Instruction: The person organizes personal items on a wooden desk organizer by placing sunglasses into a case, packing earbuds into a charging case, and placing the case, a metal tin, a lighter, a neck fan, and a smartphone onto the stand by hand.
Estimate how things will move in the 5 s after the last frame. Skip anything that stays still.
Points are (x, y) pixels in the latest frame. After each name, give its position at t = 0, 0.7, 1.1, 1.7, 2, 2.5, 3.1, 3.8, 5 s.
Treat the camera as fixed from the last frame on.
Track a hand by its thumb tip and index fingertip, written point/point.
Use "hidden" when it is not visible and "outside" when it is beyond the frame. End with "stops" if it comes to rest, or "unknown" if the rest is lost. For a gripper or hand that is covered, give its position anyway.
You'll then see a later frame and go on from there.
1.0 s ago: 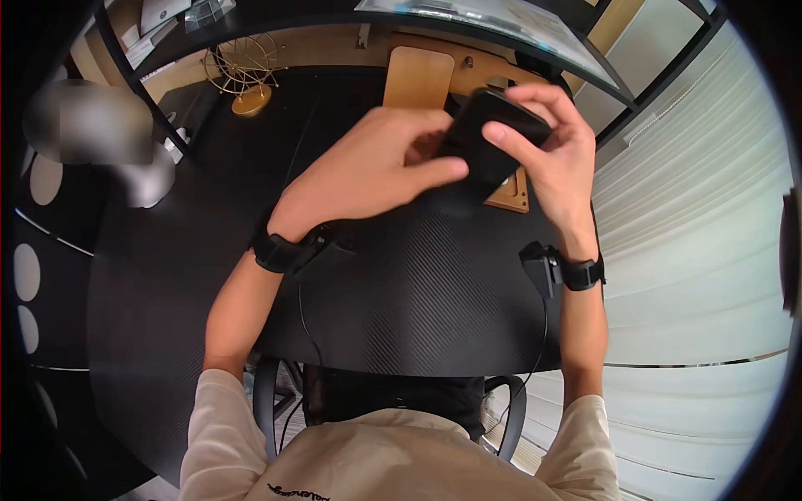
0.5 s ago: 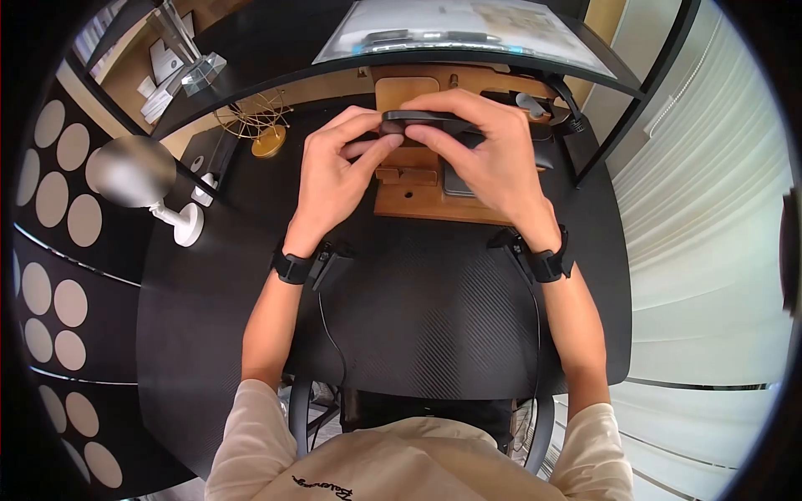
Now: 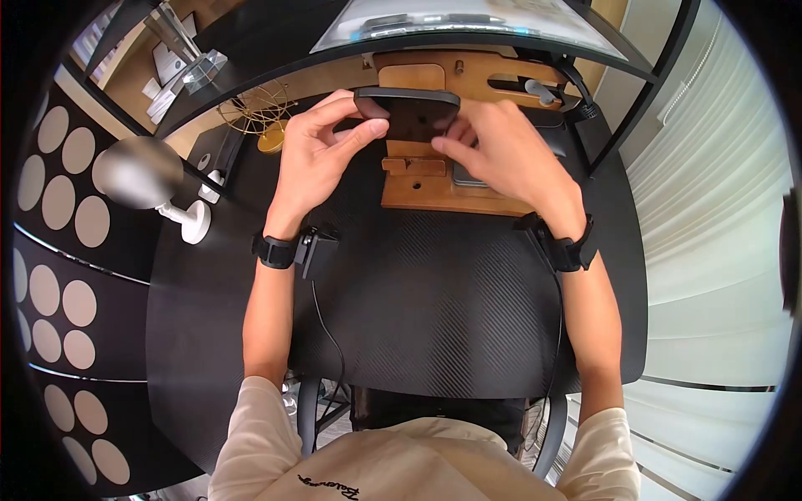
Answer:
black smartphone: (411, 115) (371, 90) (348, 82) (444, 122) (416, 123) (410, 117) (411, 105) (411, 105) (404, 106)
left hand: (380, 126)/(383, 116) (333, 120)/(332, 95) (312, 119)/(310, 90) (392, 142)/(400, 122) (389, 133)/(392, 126) (389, 124)/(393, 104) (410, 151)/(386, 89) (391, 140)/(385, 94) (394, 144)/(388, 103)
right hand: (446, 136)/(442, 117) (439, 187)/(424, 177) (419, 206)/(406, 183) (449, 148)/(462, 136) (444, 134)/(456, 129) (441, 128)/(454, 128) (438, 144)/(447, 105) (437, 153)/(437, 122) (433, 160)/(432, 135)

